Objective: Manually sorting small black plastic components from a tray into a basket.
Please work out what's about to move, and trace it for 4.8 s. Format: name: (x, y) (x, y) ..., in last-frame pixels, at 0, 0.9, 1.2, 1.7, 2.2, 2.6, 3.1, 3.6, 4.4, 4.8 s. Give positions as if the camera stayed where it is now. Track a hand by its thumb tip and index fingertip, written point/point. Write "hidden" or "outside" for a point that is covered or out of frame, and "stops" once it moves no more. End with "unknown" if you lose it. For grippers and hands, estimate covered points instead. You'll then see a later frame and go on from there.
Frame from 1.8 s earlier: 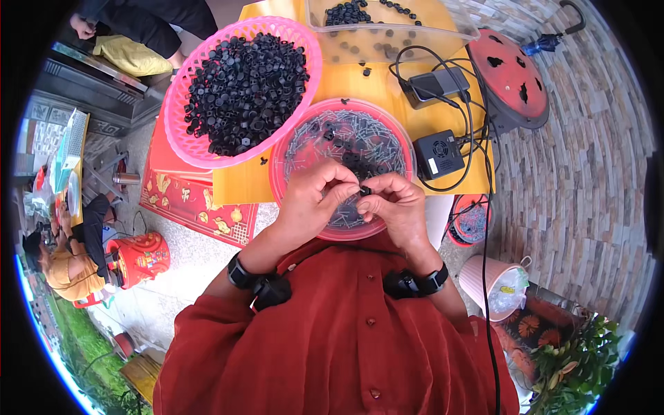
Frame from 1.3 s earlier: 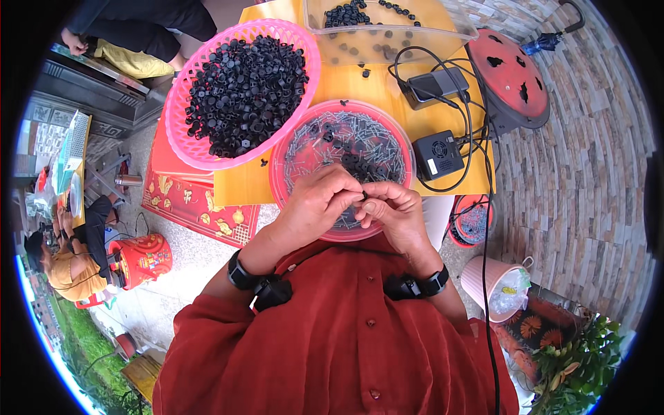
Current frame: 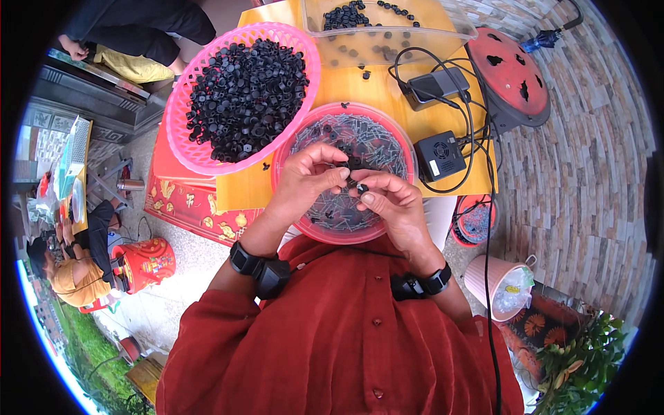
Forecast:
round black plastic cap: (343, 167) (350, 169) (354, 175) (354, 176) (354, 175) (358, 178) (357, 180) (360, 184) (360, 181) (366, 176)
left hand: (341, 173)/(344, 161) (339, 166)/(351, 156) (344, 173)/(355, 161) (343, 174)/(353, 162) (341, 174)/(351, 162) (350, 183)/(357, 165) (358, 196)/(360, 168) (358, 196)/(364, 172) (357, 190)/(364, 171) (362, 179)/(369, 165)
right hand: (365, 195)/(363, 182) (359, 187)/(366, 176) (360, 186)/(368, 178) (365, 184)/(364, 177) (362, 184)/(364, 179) (366, 188)/(370, 184) (373, 191)/(371, 187) (372, 191)/(369, 191) (358, 195)/(364, 170) (363, 185)/(362, 166)

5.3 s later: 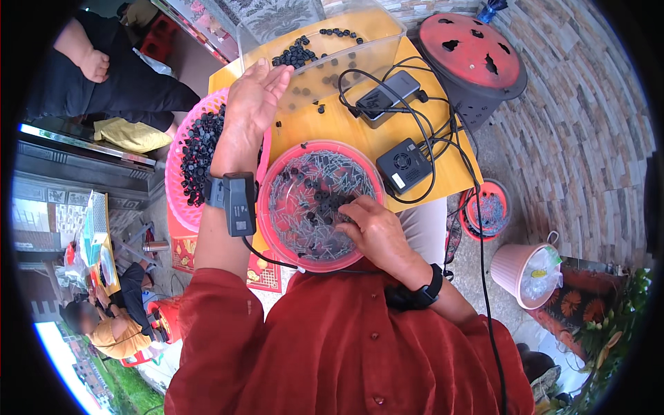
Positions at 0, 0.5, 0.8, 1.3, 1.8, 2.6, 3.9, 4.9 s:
small black plastic insert: hidden hidden hidden hidden (327, 207) (332, 219) (356, 219) (327, 214)
left hand: (264, 61)/(271, 62) (310, 193)/(302, 181) (299, 221)/(291, 217) (300, 223)/(295, 219) (311, 208)/(313, 207) (322, 222)/(323, 208) (243, 175)/(245, 167) (306, 207)/(313, 197)
right hand: (344, 229)/(346, 212) (353, 220)/(352, 216) (343, 212)/(347, 207) (331, 209)/(327, 201) (334, 204)/(325, 203) (336, 227)/(332, 214) (361, 221)/(360, 212) (337, 219)/(336, 206)

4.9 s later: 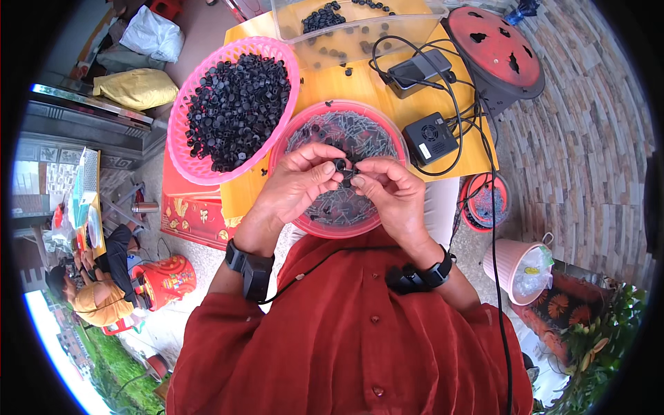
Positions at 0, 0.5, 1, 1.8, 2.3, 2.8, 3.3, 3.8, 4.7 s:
round black plastic cap: (339, 165) (348, 173) (350, 174) (351, 174) (348, 171) (350, 173) (351, 181) (309, 58) hidden
left hand: (328, 164)/(337, 154) (337, 174)/(345, 160) (344, 178)/(352, 159) (354, 187)/(355, 162) (346, 181)/(354, 162) (345, 178)/(354, 163) (348, 183)/(358, 173) (297, 59)/(313, 49) (319, 194)/(316, 175)
right hand: (359, 181)/(361, 167) (359, 182)/(361, 173) (361, 179)/(359, 172) (362, 175)/(359, 179) (358, 175)/(359, 152) (349, 183)/(347, 156) (350, 188)/(352, 158) (375, 175)/(359, 164) (360, 201)/(360, 189)

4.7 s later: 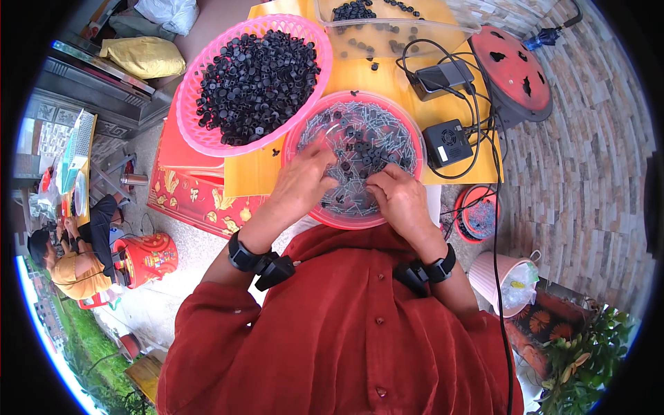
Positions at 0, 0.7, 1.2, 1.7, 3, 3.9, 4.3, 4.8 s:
small black plastic insert: hidden hidden (361, 177) (359, 180) (379, 186) (377, 186) (390, 179) (398, 182)
left hand: (331, 182)/(331, 162) (345, 176)/(347, 163) (359, 187)/(354, 160) (359, 188)/(353, 153) (258, 114)/(256, 109) (342, 151)/(342, 137) (252, 174)/(252, 165) (258, 163)/(253, 150)
right hand: (371, 195)/(373, 183) (374, 179)/(375, 174) (371, 177)/(369, 171) (371, 178)/(369, 174) (386, 183)/(382, 180) (385, 182)/(380, 178) (400, 179)/(397, 172) (405, 184)/(402, 174)

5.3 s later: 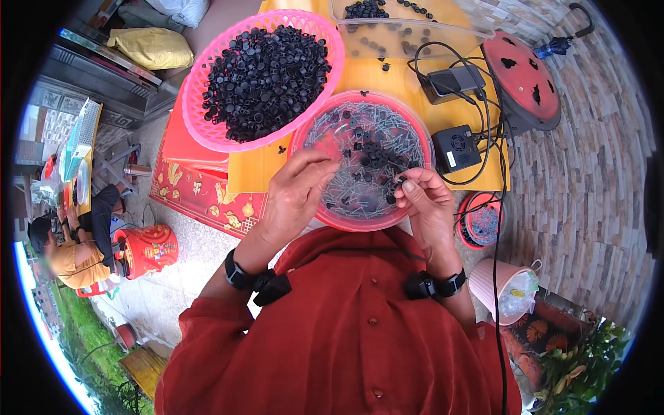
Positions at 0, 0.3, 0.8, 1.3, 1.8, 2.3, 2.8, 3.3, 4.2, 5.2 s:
small black plastic insert: (399, 184) (398, 181) (383, 179) (378, 183) hidden hidden hidden hidden hidden hidden
round black plastic cap: hidden hidden (366, 172) (373, 181) (377, 182) (379, 182) (376, 183) (377, 188) stops
left hand: (327, 175)/(332, 163) (358, 167)/(362, 151) (366, 182)/(369, 165) (368, 189)/(377, 173) (369, 192)/(381, 171) (373, 192)/(381, 172) (372, 189)/(377, 173) (371, 191)/(376, 175) (374, 197)/(380, 179) (376, 196)/(385, 179)
right hand: (407, 183)/(408, 172) (404, 186)/(406, 172) (384, 188)/(389, 175) (381, 190)/(386, 181) (386, 187)/(385, 180) (390, 182)/(390, 175) (388, 185)/(383, 171) (386, 192)/(380, 182) (389, 195)/(386, 192) (389, 197)/(388, 179)

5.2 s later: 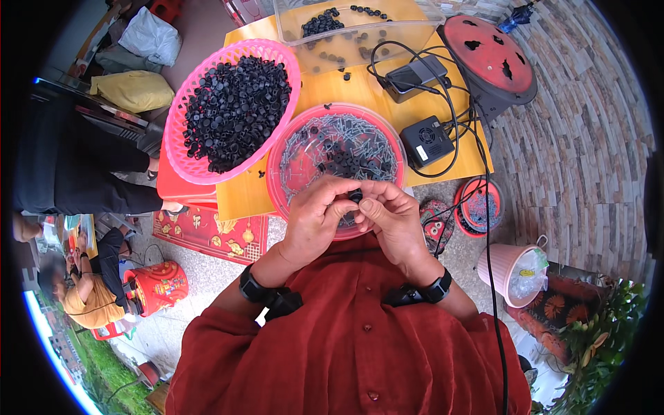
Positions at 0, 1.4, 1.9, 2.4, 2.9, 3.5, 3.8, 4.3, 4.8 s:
right hand: (363, 201)/(360, 184) (367, 201)/(366, 187) (364, 199)/(359, 188) (364, 209)/(358, 197) (363, 212)/(363, 195) (375, 206)/(378, 193) (372, 207)/(374, 193) (369, 206)/(365, 196) (367, 206)/(359, 198)

